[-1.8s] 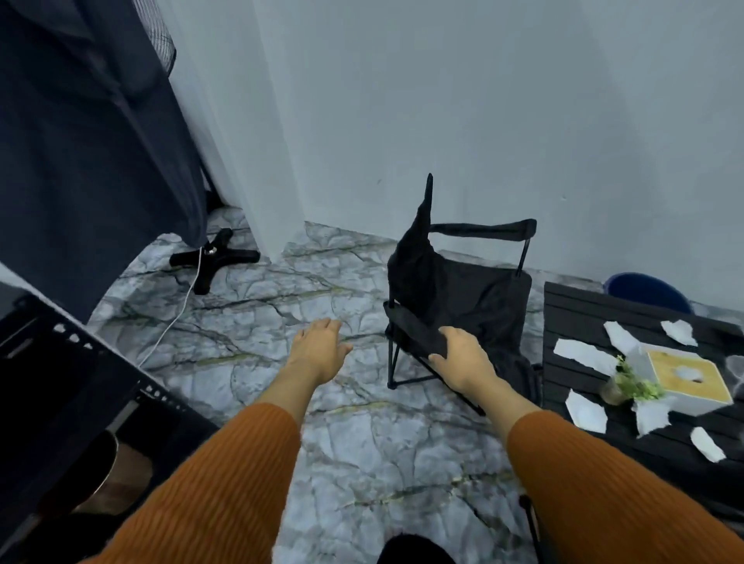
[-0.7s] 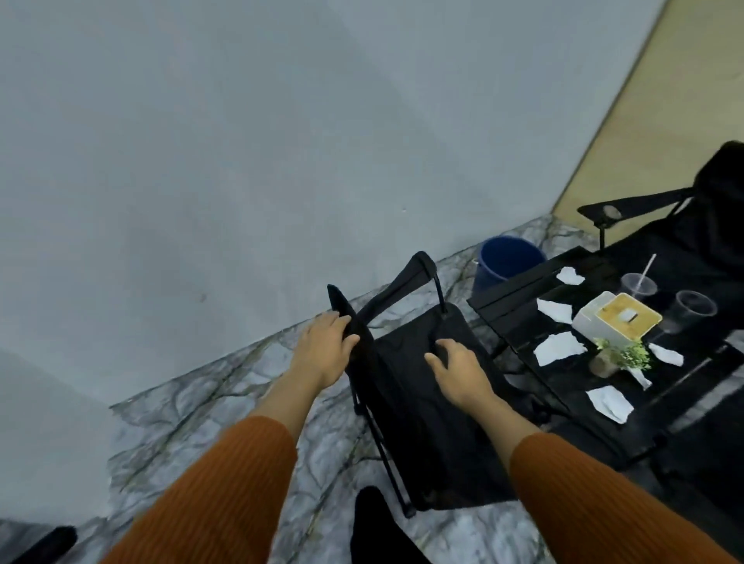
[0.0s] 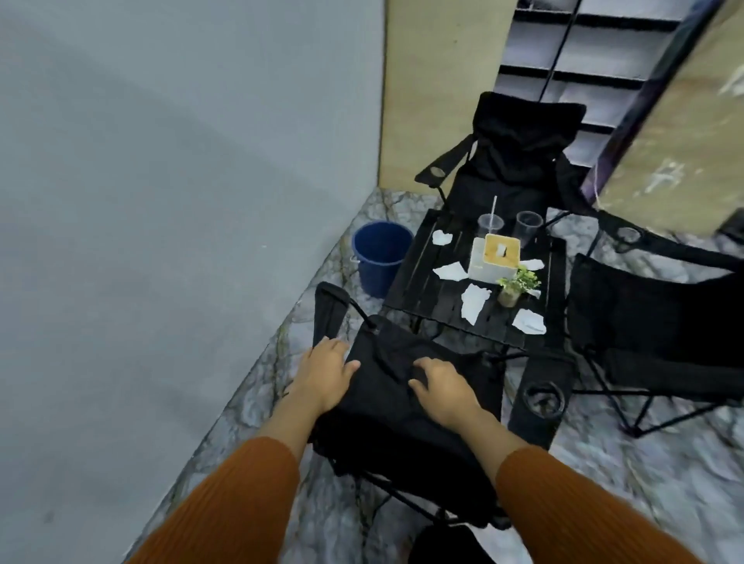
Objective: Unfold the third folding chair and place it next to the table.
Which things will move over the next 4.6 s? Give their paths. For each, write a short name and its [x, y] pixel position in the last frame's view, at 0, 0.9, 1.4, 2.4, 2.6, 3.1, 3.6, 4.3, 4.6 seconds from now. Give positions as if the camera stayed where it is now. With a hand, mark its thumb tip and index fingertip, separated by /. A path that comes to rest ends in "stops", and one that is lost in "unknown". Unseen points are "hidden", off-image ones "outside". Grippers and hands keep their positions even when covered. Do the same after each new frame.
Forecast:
black folding chair: [413, 413] [426, 419] [442, 412] [446, 409] [441, 409] [437, 405] [434, 391] [417, 382] [420, 387]
left hand: [356, 360]/[346, 342] [311, 407]/[325, 408] [353, 411]/[363, 390] [436, 364]/[438, 344] [440, 372]/[440, 344] [424, 391]/[425, 367] [408, 323]/[410, 322] [350, 327]/[350, 333] [352, 350]/[344, 352]
right hand: [411, 380]/[417, 368] [584, 559]/[559, 538] [549, 503]/[546, 492] [481, 386]/[498, 369] [469, 381]/[490, 361] [453, 406]/[474, 392] [413, 365]/[420, 369] [363, 339]/[371, 341] [357, 356]/[361, 353]

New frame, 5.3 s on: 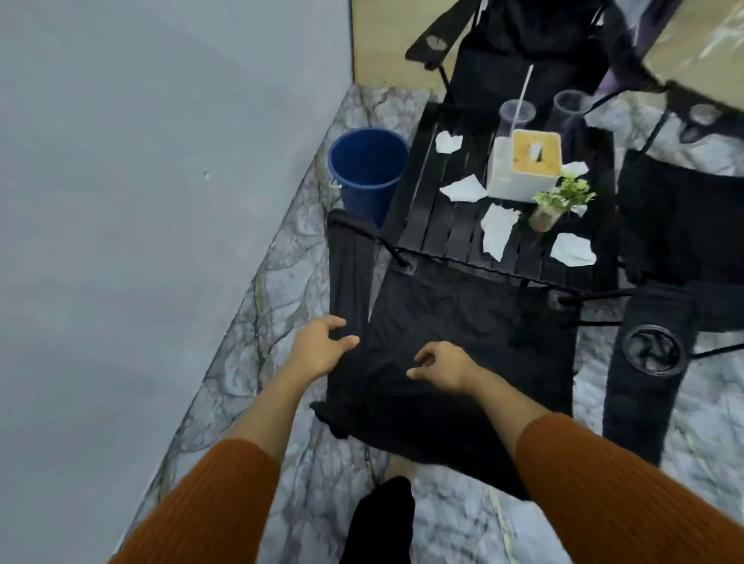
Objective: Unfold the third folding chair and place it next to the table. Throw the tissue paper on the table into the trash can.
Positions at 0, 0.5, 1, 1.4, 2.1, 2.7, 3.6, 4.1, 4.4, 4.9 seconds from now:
black folding chair: [465, 366] [483, 396] [467, 369] [479, 344] stops
small crumpled white tissue: [448, 142] [448, 142] [448, 142] [448, 142] [448, 142] [448, 142] [448, 142] [447, 147] [416, 122] [362, 153]
flat white tissue piece: [464, 190] [464, 190] [464, 190] [464, 190] [464, 190] [464, 190] [464, 190] [466, 189] [432, 150] [379, 155]
left hand: [356, 337]/[342, 321] [373, 434]/[353, 449] [366, 448]/[364, 413] [238, 376]/[238, 341] [143, 225]/[150, 196] [258, 54]/[260, 51] [431, 105]/[444, 105] [439, 150]/[451, 152] [413, 120]/[419, 122] [355, 153]/[362, 148]
right hand: [404, 371]/[415, 362] [697, 529]/outside outside/[684, 562] [438, 424]/[446, 396] [233, 233]/[266, 207] [334, 82]/[354, 76] [442, 145]/[458, 150] [451, 194]/[458, 190] [427, 154]/[424, 153] [367, 156]/[379, 157]

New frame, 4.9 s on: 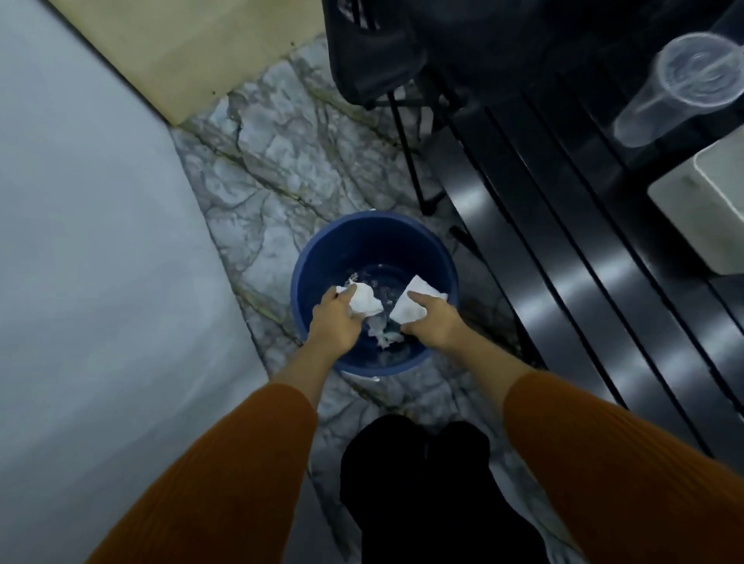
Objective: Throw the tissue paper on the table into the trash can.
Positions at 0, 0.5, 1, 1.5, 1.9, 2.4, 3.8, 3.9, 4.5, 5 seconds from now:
long white tissue: outside outside outside outside outside [429, 308] hidden hidden hidden hidden
squarish white tissue: outside outside outside outside outside [512, 289] hidden hidden hidden hidden
left hand: [359, 315]/[351, 286] [464, 261]/[460, 232] outside outside outside [404, 293]/[398, 286] outside outside outside outside
right hand: [405, 324]/[410, 294] [570, 313]/[575, 288] outside outside outside [520, 311]/[506, 305] outside outside outside outside

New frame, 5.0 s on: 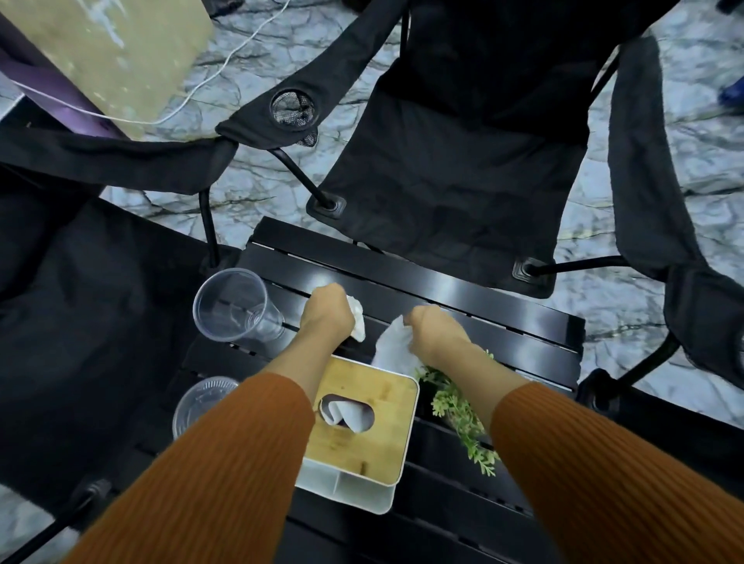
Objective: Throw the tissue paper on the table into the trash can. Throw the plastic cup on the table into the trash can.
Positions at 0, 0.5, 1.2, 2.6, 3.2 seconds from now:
small crumpled white tissue: [355, 317] [350, 310] outside hidden hidden
wide white tissue: [398, 347] [402, 336] outside hidden hidden
open clear plastic cup: [236, 308] [236, 308] [236, 308] [236, 308] [248, 317]
left hand: [343, 319]/[343, 319] [343, 329]/[345, 333] outside [228, 481]/[173, 434] [240, 426]/[189, 401]
right hand: [426, 336]/[413, 329] [415, 342]/[446, 361] outside [271, 377]/[270, 336] [255, 332]/[249, 326]

